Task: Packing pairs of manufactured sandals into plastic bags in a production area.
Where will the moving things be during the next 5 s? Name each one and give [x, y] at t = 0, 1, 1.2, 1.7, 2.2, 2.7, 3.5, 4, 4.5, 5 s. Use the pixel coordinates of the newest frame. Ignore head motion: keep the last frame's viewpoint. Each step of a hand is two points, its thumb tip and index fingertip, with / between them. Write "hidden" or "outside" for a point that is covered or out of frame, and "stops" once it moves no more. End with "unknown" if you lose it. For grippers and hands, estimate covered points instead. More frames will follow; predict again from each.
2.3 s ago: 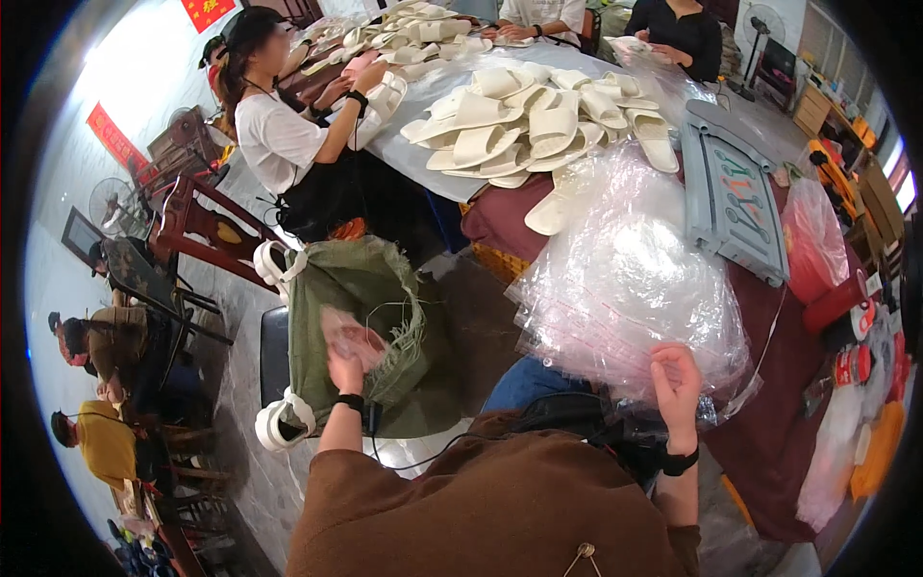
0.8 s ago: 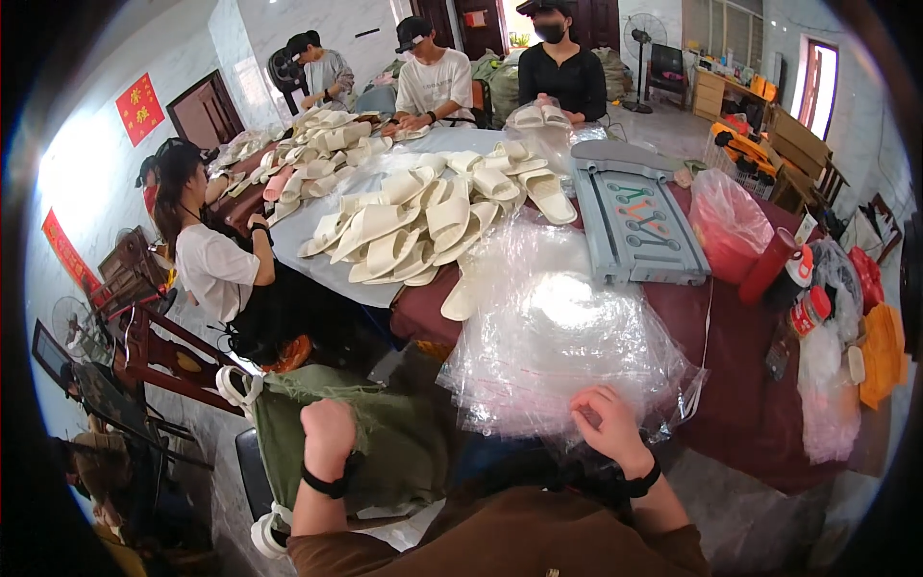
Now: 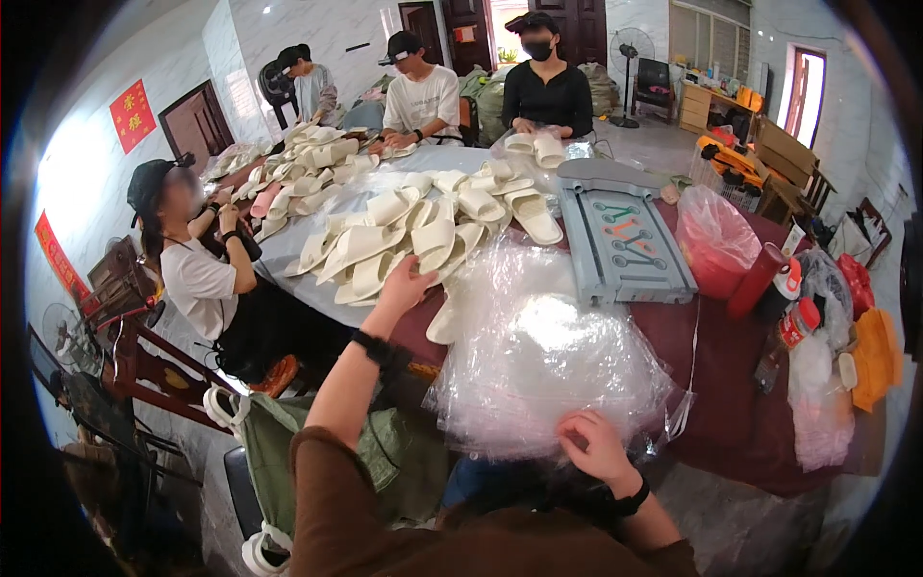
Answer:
cream quilted slide sandal: [431, 242] [489, 166] [542, 241] [531, 371] [538, 372] [545, 367] [572, 364] [650, 402] [646, 414] [647, 419]
cream quilted slide sandal: hidden [542, 127] [632, 245] [598, 328] [584, 330] [603, 355] [612, 336] hidden hidden hidden
clear plastic bag: hidden hidden hidden hidden hidden hidden hidden [547, 359] [548, 362] [517, 327]
left hand: [434, 275]/[418, 264] [465, 177]/[462, 161] [506, 231]/[525, 197] [502, 328]/[508, 304] [498, 334]/[508, 308] [532, 355]/[522, 316] [520, 415]/[514, 354] [535, 393]/[555, 374] [501, 425]/[521, 407] [477, 424]/[495, 391]
right hand: [565, 439]/[565, 432] [564, 441]/[564, 432] [582, 441]/[580, 432] [643, 361]/[649, 341] [628, 342]/[632, 333] [614, 376]/[632, 348] [595, 347]/[600, 360] [666, 391]/[651, 393] [662, 406]/[651, 396] [661, 413]/[651, 402]

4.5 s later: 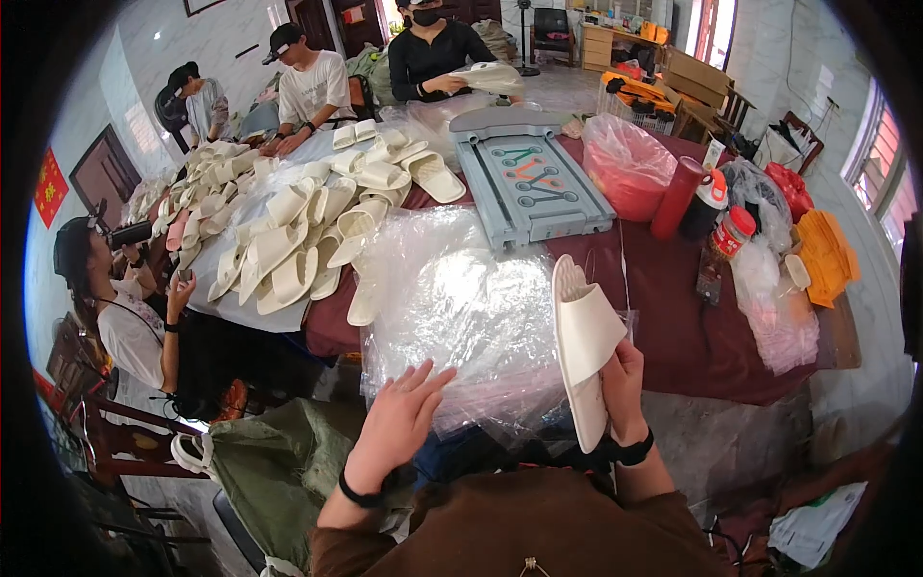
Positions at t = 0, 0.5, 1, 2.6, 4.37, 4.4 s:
cream quilted slide sandal: [584, 351] [586, 355] [521, 404] [498, 421] [530, 410] [530, 410]
cream quilted slide sandal: hidden hidden [561, 331] [526, 358] [562, 359] [563, 359]
clear plastic bag: [464, 320] [414, 292] [471, 320] [486, 303] [497, 311] [497, 311]
left hand: [434, 396]/[450, 372] [402, 402]/[409, 363] [522, 370]/[528, 337] [503, 372]/[512, 329] [474, 353]/[485, 324] [474, 353]/[485, 325]
right hand: [599, 338]/[585, 331] [599, 346]/[586, 337] [568, 376]/[562, 361] [537, 408]/[527, 389] [550, 391]/[560, 389] [551, 391]/[561, 389]

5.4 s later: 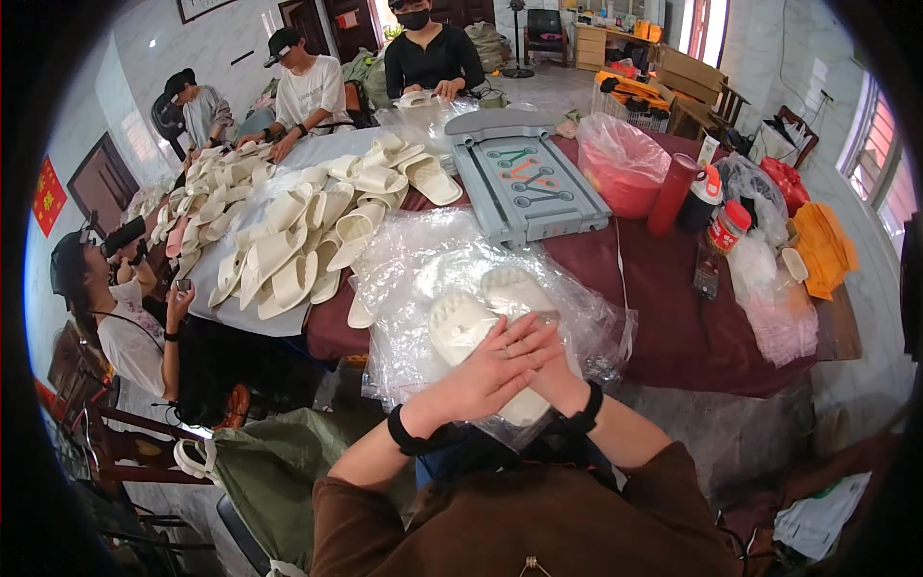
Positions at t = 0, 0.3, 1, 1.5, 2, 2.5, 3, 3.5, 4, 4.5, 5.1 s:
cream quilted slide sandal: [473, 343] [437, 306] [438, 303] [438, 303] [438, 303] [441, 322] [444, 318] stops
cream quilted slide sandal: [521, 306] [487, 280] [488, 282] [488, 282] [488, 282] [499, 306] [498, 306] stops
clear plastic bag: [490, 314] [476, 313] [476, 324] [474, 328] [479, 326] [475, 326] [471, 315] stops
left hand: [533, 375]/[562, 347] [518, 390]/[553, 365] [453, 386]/[453, 343] [432, 381]/[429, 348] [412, 421]/[424, 396] [386, 386]/[395, 389] [384, 360]/[375, 350] [461, 372]/[454, 338] [439, 361]/[412, 332] [409, 328]/[402, 319] [455, 334]/[435, 311]
right hand: [505, 353]/[515, 344] [456, 292]/[474, 296] [469, 359]/[470, 313] [517, 399]/[501, 373] [582, 328]/[562, 316] [570, 341]/[570, 337] [546, 322]/[555, 327] [531, 328]/[536, 298] [499, 348]/[519, 313] stops

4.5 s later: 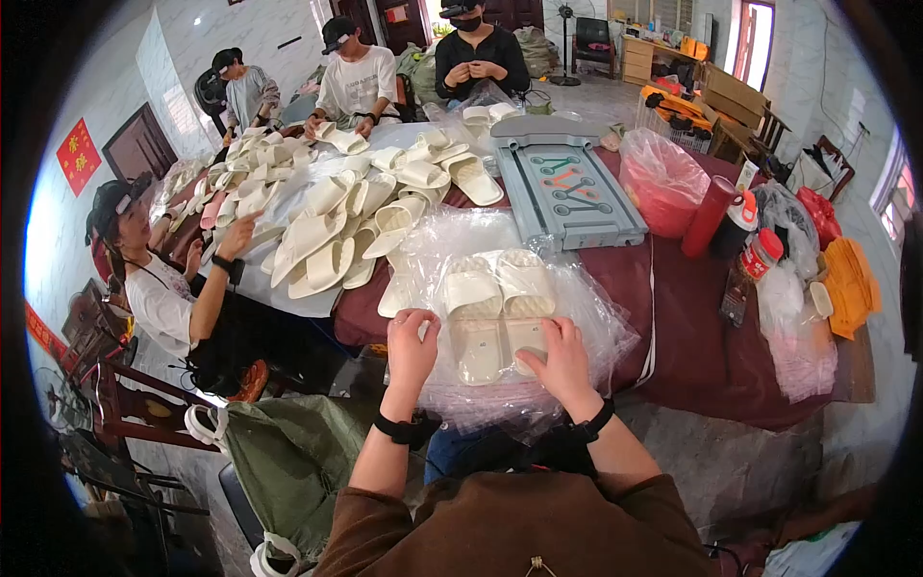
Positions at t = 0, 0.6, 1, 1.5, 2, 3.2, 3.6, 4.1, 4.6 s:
cream quilted slide sandal: [476, 319] [478, 315] [484, 324] [482, 321] [474, 327] [314, 472] hidden hidden hidden
cream quilted slide sandal: [528, 310] [531, 304] [536, 307] [550, 291] [547, 286] [344, 480] hidden hidden hidden
clear plastic bag: [500, 314] [503, 312] [512, 316] [520, 307] [517, 309] [327, 474] hidden hidden hidden
left hand: [436, 323]/[430, 314] [482, 334]/[464, 309] [477, 339]/[466, 309] [468, 354]/[476, 326] [492, 359]/[497, 341] [334, 490]/[331, 488] [361, 472]/[373, 474] [351, 446]/[364, 451] [378, 433]/[370, 425]
right hand: [523, 353]/[545, 323] [525, 353]/[546, 321] [535, 355]/[558, 318] [537, 353]/[550, 312] [535, 354]/[543, 320] [522, 385]/[533, 344] stops

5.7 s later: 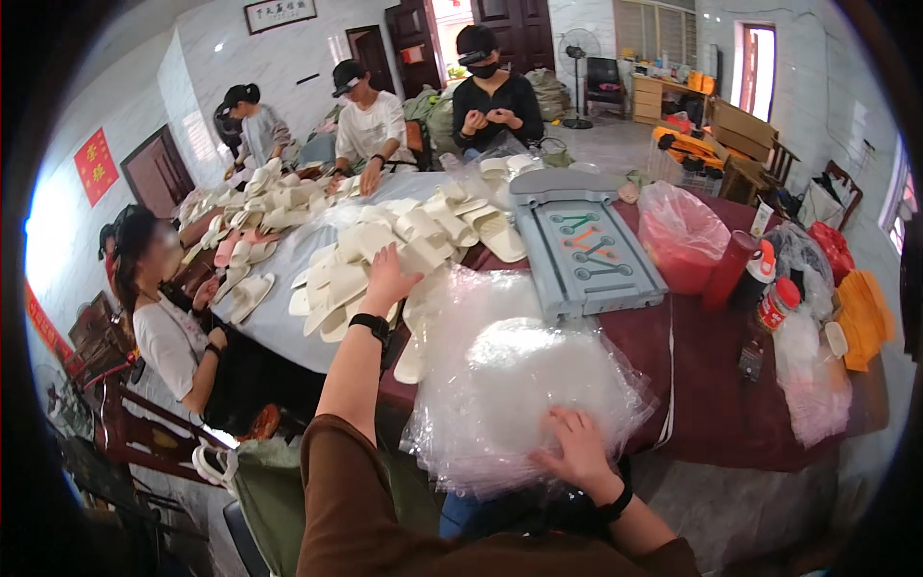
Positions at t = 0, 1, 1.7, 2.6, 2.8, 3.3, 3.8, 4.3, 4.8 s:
cream smooth slide sandal: [424, 251] [523, 252] [533, 359] [505, 352] [511, 371] [496, 376] [506, 373] [521, 382] [515, 378]
cream smooth slide sandal: [414, 224] [512, 188] [592, 340] [564, 363] [576, 373] [568, 367] [570, 368] [588, 373] [567, 352]
left hand: [422, 276]/[398, 242] [447, 243]/[477, 226] [582, 412]/[586, 364] [506, 392]/[486, 354] [507, 404]/[483, 378] [491, 405]/[482, 388] [518, 418]/[496, 395] [530, 448]/[507, 408] [523, 442]/[502, 407]
right hand: [536, 453]/[551, 417] [548, 441]/[584, 366] [604, 360]/[595, 340] [564, 383]/[596, 337] [579, 395]/[608, 352] [583, 369]/[600, 332] [527, 369]/[550, 367] [562, 376]/[575, 382] [531, 359]/[550, 363]

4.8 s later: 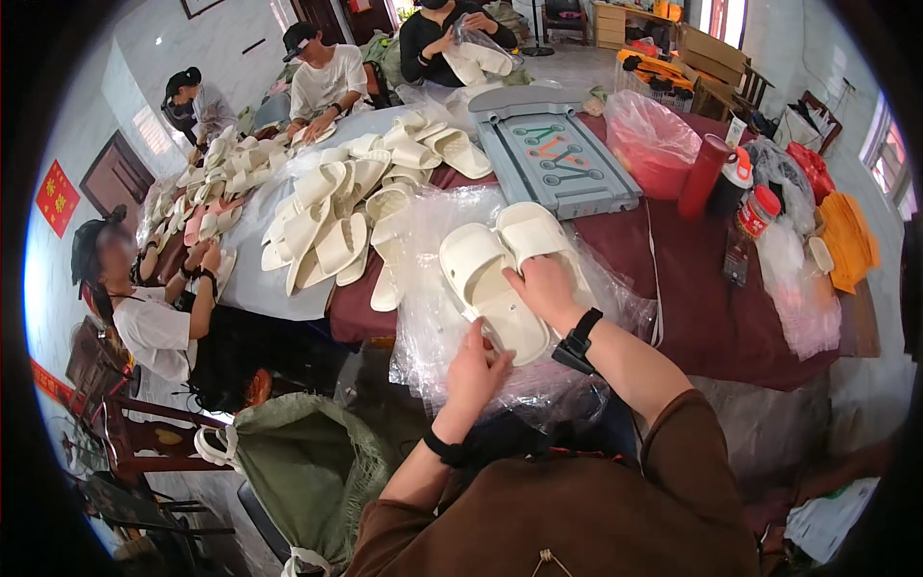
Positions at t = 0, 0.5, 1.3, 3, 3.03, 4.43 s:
cream smooth slide sandal: [492, 293] [557, 339] [587, 376] [555, 393] [556, 393] [470, 279]
cream smooth slide sandal: [542, 260] [602, 291] [641, 319] [596, 333] [597, 334] [532, 257]
clear plastic bag: hidden [480, 302] [487, 309] [520, 286] [522, 287] [511, 295]
left hand: [510, 360]/[483, 326] [498, 363]/[490, 306] [510, 406]/[512, 374] [518, 342]/[524, 309] [518, 340]/[523, 308] [518, 369]/[536, 324]
right hand: [506, 273]/[526, 275] [584, 323]/[595, 329] [634, 372]/[628, 345] [593, 388]/[582, 356] [594, 389]/[583, 356] [508, 307]/[506, 277]

